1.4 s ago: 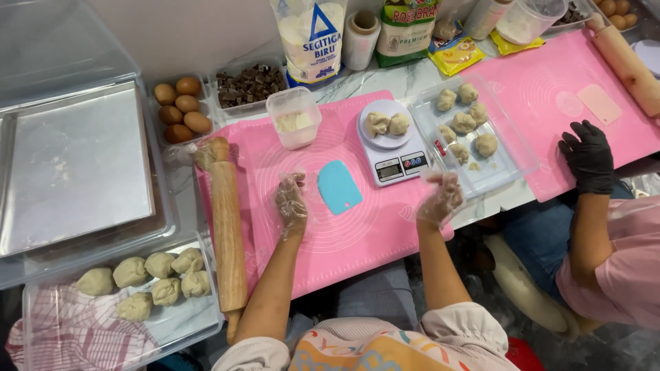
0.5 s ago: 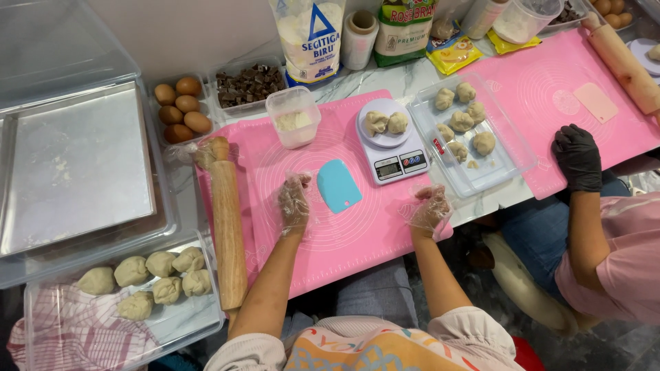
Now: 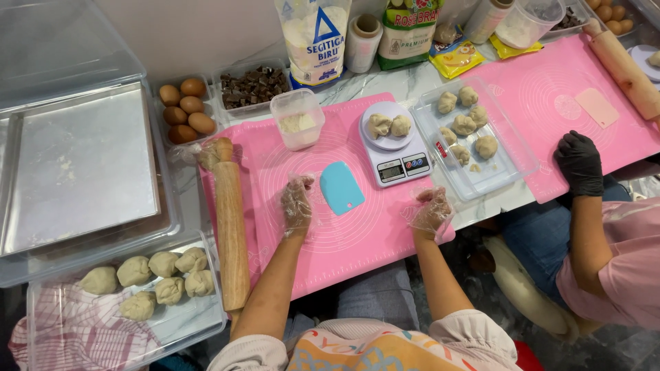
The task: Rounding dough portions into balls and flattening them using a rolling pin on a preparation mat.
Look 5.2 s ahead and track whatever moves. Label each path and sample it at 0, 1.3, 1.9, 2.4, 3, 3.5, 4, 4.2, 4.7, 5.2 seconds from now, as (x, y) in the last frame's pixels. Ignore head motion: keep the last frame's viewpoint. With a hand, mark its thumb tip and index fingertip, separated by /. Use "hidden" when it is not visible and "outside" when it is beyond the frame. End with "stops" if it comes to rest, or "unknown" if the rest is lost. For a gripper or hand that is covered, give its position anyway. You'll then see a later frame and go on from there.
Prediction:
blue dough scraper: (341, 188) (341, 188) (333, 187) (319, 189) (329, 190) (311, 190) (342, 205) (330, 207) (351, 214) (351, 214)
dough ball: (378, 126) (376, 120) (316, 201) (314, 202) (310, 205) (308, 206) (307, 207) (303, 204) (302, 200) (306, 206)
small dough strip: hidden hidden hidden hidden hidden hidden (321, 201) (341, 179) (383, 133) (393, 132)
left hand: (301, 181)/(313, 181) (389, 120)/(384, 116) (327, 206)/(320, 203) (321, 210)/(318, 197) (320, 215)/(319, 202) (320, 212)/(317, 201) (327, 213)/(320, 209) (314, 212)/(309, 201) (316, 209)/(310, 195) (322, 214)/(297, 190)
right hand: (442, 187)/(416, 199) (425, 129)/(426, 128) (335, 192)/(349, 183) (323, 187)/(333, 180) (329, 189)/(338, 175) (313, 203)/(322, 182) (337, 212)/(350, 201) (320, 212)/(319, 189) (375, 139)/(377, 135) (399, 119)/(402, 115)

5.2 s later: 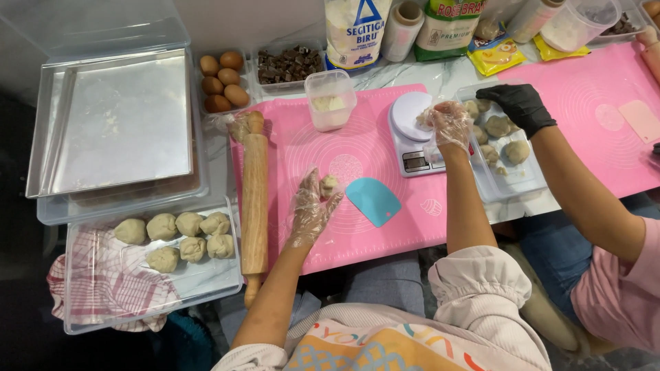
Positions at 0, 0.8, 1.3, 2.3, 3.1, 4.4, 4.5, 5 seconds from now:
blue dough scraper: (373, 201) (368, 194) (370, 196) (375, 198) (362, 163) (365, 160) (366, 159) (377, 159)
dough ball: (329, 187) (329, 187) (329, 187) (327, 183) (347, 185) stops
small dough strip: (422, 125) (413, 113) stops
left hand: (344, 196)/(321, 170) (358, 205)/(348, 196) (362, 228)/(360, 220) (346, 193)/(341, 184) (345, 196)/(342, 182) (352, 190)/(349, 180) (353, 191)/(350, 180) (357, 177)/(354, 177)
right hand: (430, 111)/(433, 108) (364, 212)/(390, 192) (375, 191)/(387, 194) (369, 201)/(378, 192) (361, 167)/(367, 155) (367, 180)/(354, 162) (359, 179)/(359, 172) (344, 179)/(344, 169)

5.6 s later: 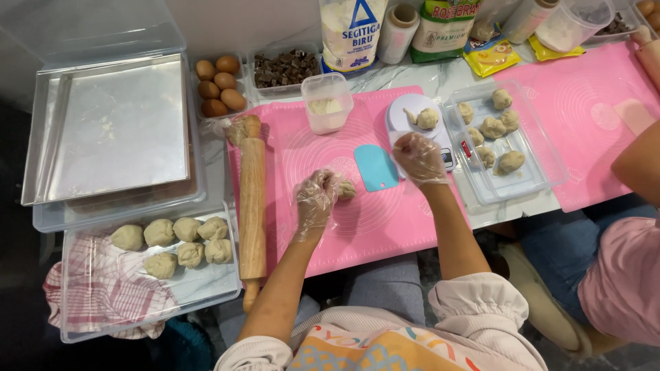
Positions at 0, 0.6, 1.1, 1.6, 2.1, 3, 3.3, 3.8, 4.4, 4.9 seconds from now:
dough ball: (345, 191) (344, 190) (346, 187) (344, 189) (345, 186) (331, 175) stops
dough ball: (427, 118) (427, 118) (427, 118) (427, 118) (427, 118) (427, 118) (427, 118) (422, 115) (417, 119) (351, 187)
small dough strip: hidden (350, 178) (366, 178) (408, 116) (401, 119) (401, 119) (401, 119) hidden hidden hidden
left hand: (335, 177)/(335, 176) (334, 175)/(340, 173) (327, 183)/(327, 178) (360, 203)/(349, 180) (353, 190)/(349, 186) (360, 184)/(337, 167) (322, 177)/(315, 158) (306, 189)/(310, 174) (302, 189)/(302, 174) (303, 189)/(301, 174)
right hand: (395, 152)/(396, 148) (356, 177)/(354, 170) (368, 175)/(363, 172) (418, 120)/(417, 123) (456, 132)/(450, 124) (459, 148)/(454, 143) (458, 132)/(457, 126) (403, 115)/(416, 112) (409, 110)/(410, 105) (370, 176)/(364, 162)

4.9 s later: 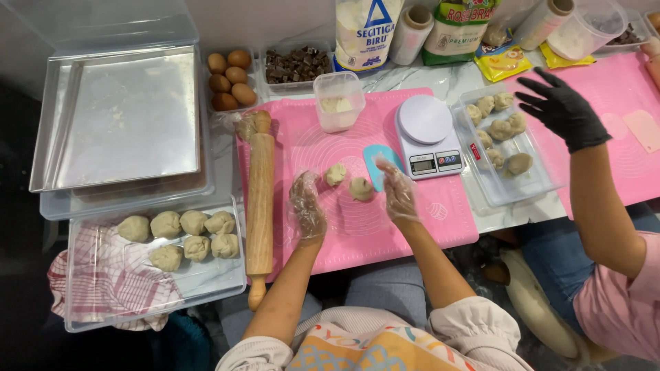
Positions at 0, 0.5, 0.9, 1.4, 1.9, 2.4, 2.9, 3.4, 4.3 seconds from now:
blue dough scraper: (381, 165) (381, 165) (381, 165) (381, 165) (381, 165) (381, 165) (381, 165) (381, 165) (374, 214)
dough ball: (335, 175) (335, 175) (335, 175) (335, 175) (239, 212) (130, 255) stops
dough ball: (361, 189) (364, 187) (359, 191) (374, 190) (387, 198) (384, 201) (361, 214) (349, 200) (333, 203)
left hand: (312, 189)/(311, 174) (310, 190)/(310, 172) (311, 190)/(311, 176) (353, 168)/(345, 167) (242, 211)/(245, 196) (143, 243)/(124, 252) (74, 336)/(93, 272) (274, 204)/(295, 187) (341, 207)/(331, 191)
right hand: (381, 178)/(375, 164) (361, 198)/(366, 179) (349, 203)/(360, 180) (370, 186)/(370, 173) (371, 192)/(378, 181) (375, 191)/(377, 203) (350, 208)/(343, 205) (374, 173)/(368, 161) (348, 226)/(357, 191)

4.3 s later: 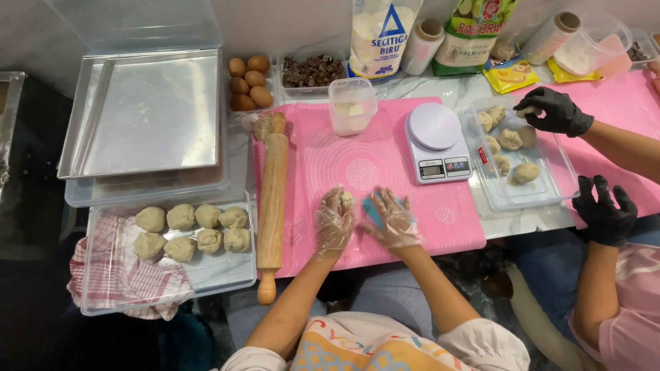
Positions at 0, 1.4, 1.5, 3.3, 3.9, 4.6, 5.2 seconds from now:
blue dough scraper: (384, 214) (359, 230) (337, 232) (97, 252) stops
left hand: (352, 206)/(343, 190) (344, 225)/(333, 211) (326, 229)/(320, 218) (141, 217)/(109, 204) (162, 220)/(148, 205) (174, 211)/(150, 204) (172, 209)/(149, 204)
right hand: (357, 225)/(367, 192) (437, 191)/(443, 168) (437, 193)/(442, 170) (416, 126)/(421, 123) (349, 101)/(353, 109) (373, 150)/(364, 155) (363, 134)/(359, 137)

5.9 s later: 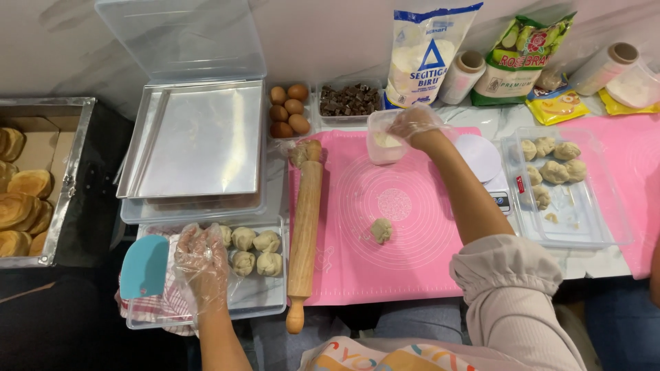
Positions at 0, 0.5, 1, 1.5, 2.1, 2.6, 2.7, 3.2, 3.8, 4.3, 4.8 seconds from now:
dough ball: (382, 231) (382, 231) (382, 231) (382, 231) (382, 231) (382, 231) (382, 231) (382, 231) (380, 237) (398, 236) (380, 239)
left hand: (223, 227)/(203, 217) (251, 241)/(234, 227) (285, 253)/(280, 242) (376, 265)/(371, 248) (408, 248)/(407, 249) (366, 244)/(365, 244) (363, 242)/(364, 243) (363, 243)/(364, 245) (344, 243)/(340, 232) (339, 246)/(341, 232) (334, 246)/(342, 231)
right hand: (398, 132)/(400, 133) (384, 144)/(386, 134) (392, 197)/(385, 196) (426, 170)/(406, 180) (395, 150)/(402, 138) (376, 146)/(382, 135) (381, 140)/(385, 133) (426, 168)/(424, 170) (363, 243)/(363, 221) (378, 239)/(385, 217) (356, 247)/(367, 220)

